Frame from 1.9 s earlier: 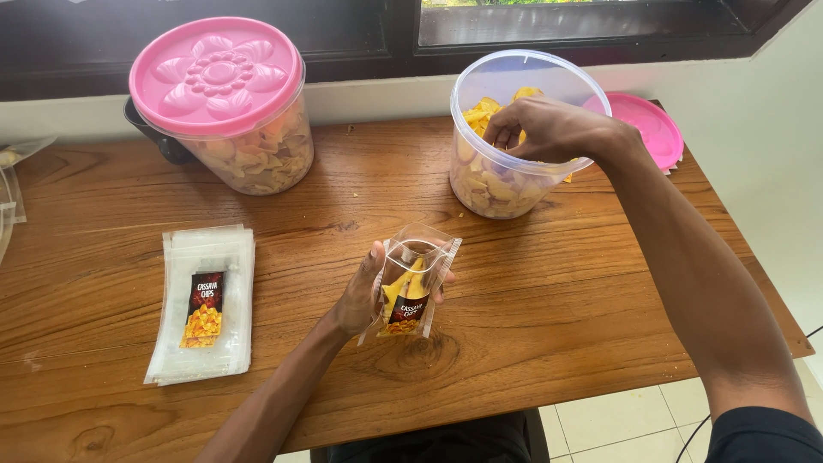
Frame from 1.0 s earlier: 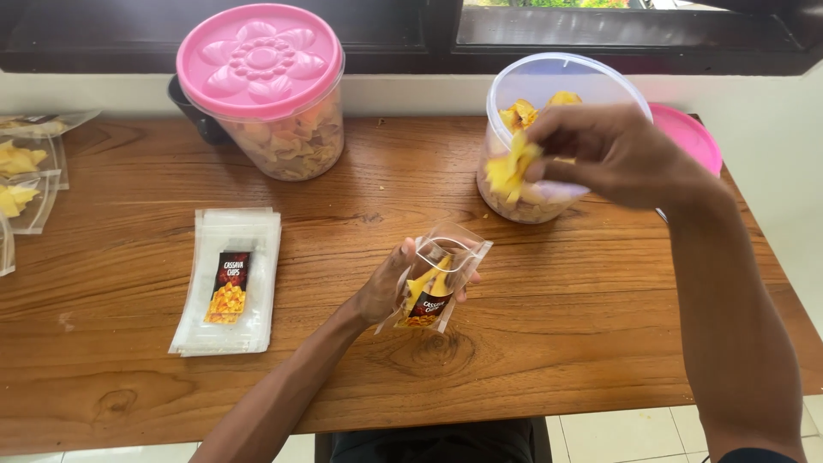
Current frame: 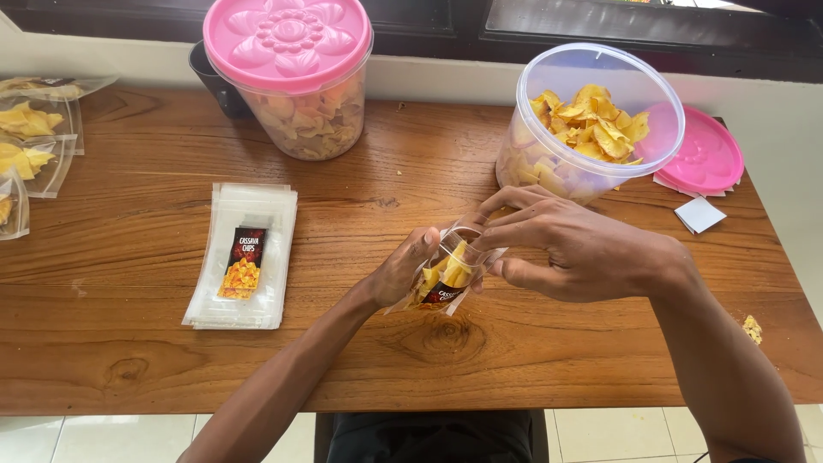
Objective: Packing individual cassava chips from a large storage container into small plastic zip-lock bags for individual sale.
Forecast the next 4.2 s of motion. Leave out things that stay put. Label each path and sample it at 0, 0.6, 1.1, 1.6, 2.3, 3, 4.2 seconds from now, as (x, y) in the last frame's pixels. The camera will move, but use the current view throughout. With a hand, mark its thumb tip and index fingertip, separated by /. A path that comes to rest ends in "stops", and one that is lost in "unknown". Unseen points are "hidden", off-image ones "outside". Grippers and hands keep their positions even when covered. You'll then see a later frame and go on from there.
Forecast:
long yellow cassava chip: hidden hidden hidden hidden hidden (583, 113) (466, 254)
left hand: (436, 233)/(490, 263) (443, 239)/(492, 267) (426, 231)/(495, 243) (427, 234)/(495, 246) (430, 235)/(496, 246) (431, 227)/(491, 245) (436, 229)/(490, 239)
right hand: (504, 268)/(470, 261) (495, 287)/(455, 272) (565, 139)/(561, 141) (548, 162)/(547, 159) (547, 172)/(537, 167) (597, 101)/(592, 95) (493, 238)/(467, 230)

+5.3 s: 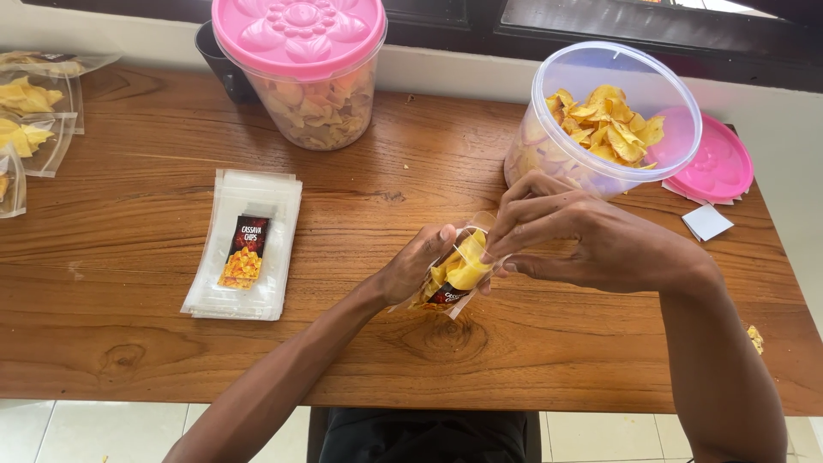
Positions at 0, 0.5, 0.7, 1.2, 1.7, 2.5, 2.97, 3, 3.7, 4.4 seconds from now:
clear zip-lock bag with cassava chips label: (453, 273) (452, 303) (447, 291) (447, 293) (450, 280) (450, 283) (458, 294) (457, 294) (465, 295) (460, 255)
long yellow cassava chip: (469, 260) (459, 286) (454, 275) (454, 278) (456, 264) (457, 271) hidden hidden hidden hidden
left hand: (451, 229)/(495, 259) (457, 234)/(493, 236) (437, 212)/(495, 218) (435, 213)/(503, 230) (424, 212)/(492, 215) (429, 216)/(464, 209) (457, 237)/(501, 237) (458, 235)/(500, 243) (478, 211)/(486, 273) (484, 220)/(483, 208)
right hand: (507, 274)/(481, 266) (482, 286)/(457, 287) (485, 278)/(453, 248) (473, 282)/(457, 269) (466, 280)/(460, 223) (472, 290)/(457, 245) (481, 291)/(470, 254) (482, 291)/(472, 254) (494, 269)/(505, 270) (487, 219)/(486, 213)

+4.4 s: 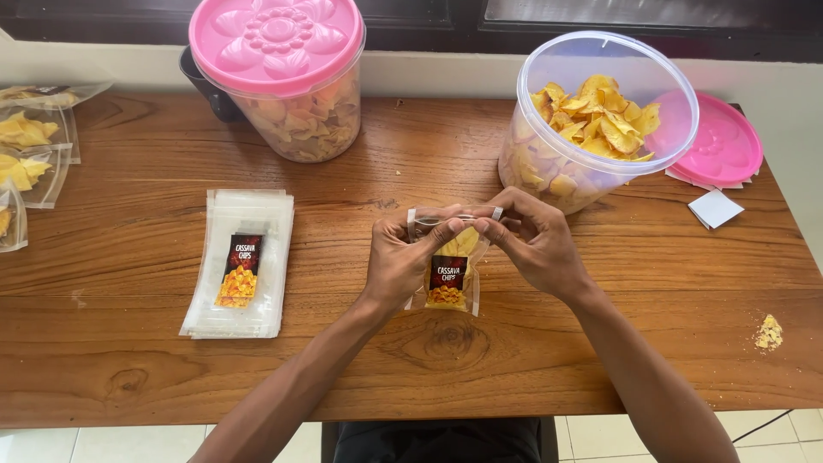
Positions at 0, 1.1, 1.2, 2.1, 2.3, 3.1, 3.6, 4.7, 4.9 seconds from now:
clear zip-lock bag with cassava chips label: (449, 262) (473, 263) (467, 267) (461, 277) (455, 280) (470, 267) (472, 286) (472, 293) (472, 296)
left hand: (470, 226)/(468, 214) (457, 226)/(466, 214) (455, 220)/(461, 216) (453, 229)/(458, 230) (456, 228)/(457, 228) (465, 236)/(474, 237) (474, 249)/(485, 244) (477, 249)/(484, 244) (481, 251)/(486, 249)
right hand: (475, 224)/(474, 218) (488, 212)/(486, 219) (481, 219)/(481, 222) (495, 229)/(501, 241) (493, 243)/(512, 251) (499, 246)/(493, 251) (496, 255)/(480, 257) (491, 253)/(507, 264) (489, 255)/(510, 265)

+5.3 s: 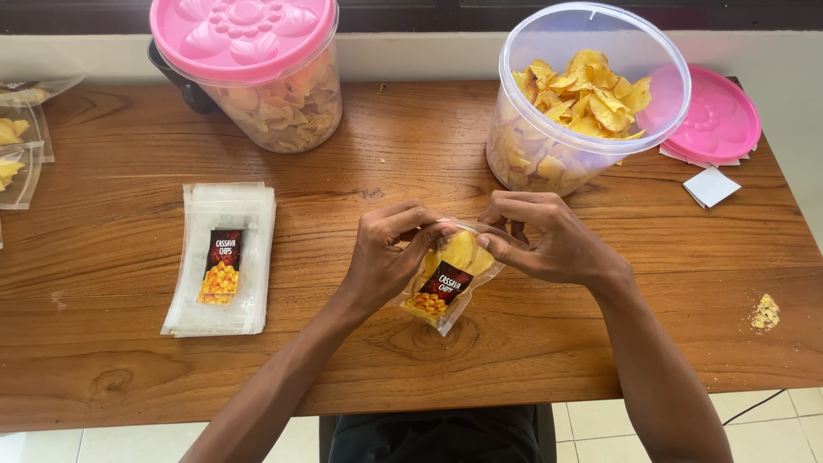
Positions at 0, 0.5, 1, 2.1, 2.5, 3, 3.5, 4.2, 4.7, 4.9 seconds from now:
clear zip-lock bag with cassava chips label: (446, 277) (431, 288) (433, 292) (406, 243) (257, 222) outside outside stops
clear zip-lock bag with cassava chips label: (222, 258) (222, 258) (222, 258) (222, 258) (222, 258) (222, 258) (222, 258) (254, 247) (236, 252) (279, 216)
left hand: (445, 223)/(452, 226) (458, 237)/(464, 239) (463, 245)/(470, 247) (348, 282)/(349, 245) (42, 276)/(49, 256) (145, 335)/(137, 302) (203, 352)/(192, 300) (248, 320)/(229, 290) (223, 321)/(200, 283) (267, 267)/(241, 240)
right hand: (482, 237)/(491, 239) (467, 256)/(481, 263) (467, 261)/(482, 273) (423, 196)/(427, 204) (249, 222)/(250, 206) outside outside (271, 210)/(272, 175) (279, 202)/(281, 199) (341, 188)/(346, 185)

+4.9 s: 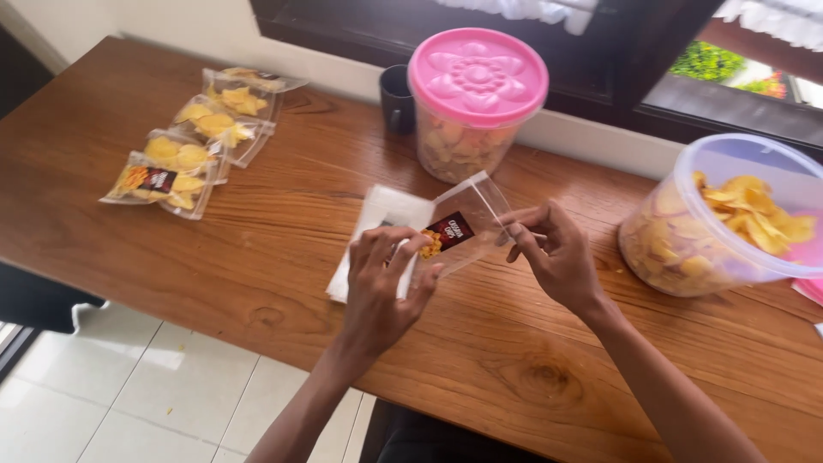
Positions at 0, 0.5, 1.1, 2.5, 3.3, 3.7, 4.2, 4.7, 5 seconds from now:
clear zip-lock bag with cassava chips label: (450, 231) (594, 229) (555, 240) (582, 277) (594, 283) (605, 294) (591, 288) (591, 275) (587, 273)
round cassava chip with brown edge: hidden hidden hidden hidden hidden hidden hidden (692, 244) (672, 262)
left hand: (442, 268)/(433, 241) (624, 268)/(610, 268) (593, 279)/(580, 286) (559, 270)/(578, 237) (588, 292)/(612, 250) (607, 325)/(609, 261) (605, 313)/(597, 254) (606, 297)/(590, 238) (603, 295)/(586, 237)
right hand: (513, 226)/(516, 225) (609, 278)/(617, 263) (618, 269)/(606, 273) (609, 302)/(607, 279) (627, 296)/(614, 295) (648, 296)/(630, 292) (703, 191)/(707, 178) (725, 253)/(726, 242) (706, 270)/(704, 254)

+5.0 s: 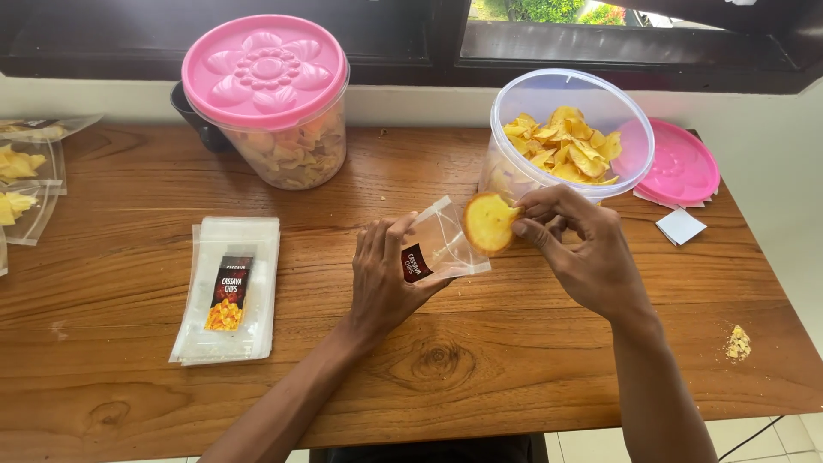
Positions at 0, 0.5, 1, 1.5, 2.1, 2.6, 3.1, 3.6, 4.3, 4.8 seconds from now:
clear zip-lock bag with cassava chips label: (433, 251) (431, 248) (442, 264) (444, 268) (442, 261) (445, 266) (443, 266) (443, 263) (434, 263) (433, 259)
round cassava chip with brown edge: (490, 223) (461, 230) (435, 262) hidden hidden hidden hidden hidden hidden hidden
small bunch of pale yellow cassava chips: hidden hidden hidden hidden hidden hidden hidden hidden (529, 146) (563, 108)
left hand: (454, 268)/(415, 217) (452, 268)/(415, 211) (474, 291)/(434, 228) (473, 296)/(439, 229) (454, 274)/(430, 226) (455, 279)/(437, 229) (458, 280)/(436, 228) (459, 282)/(434, 227) (468, 299)/(426, 216) (464, 279)/(423, 218)
right hand: (519, 221)/(513, 206) (483, 240)/(483, 223) (447, 308)/(446, 276) (446, 316)/(438, 289) (582, 129)/(589, 113) (563, 142)/(565, 138) (519, 176)/(509, 152) (519, 170)/(514, 159) (515, 165)/(515, 156) (557, 102)/(570, 91)

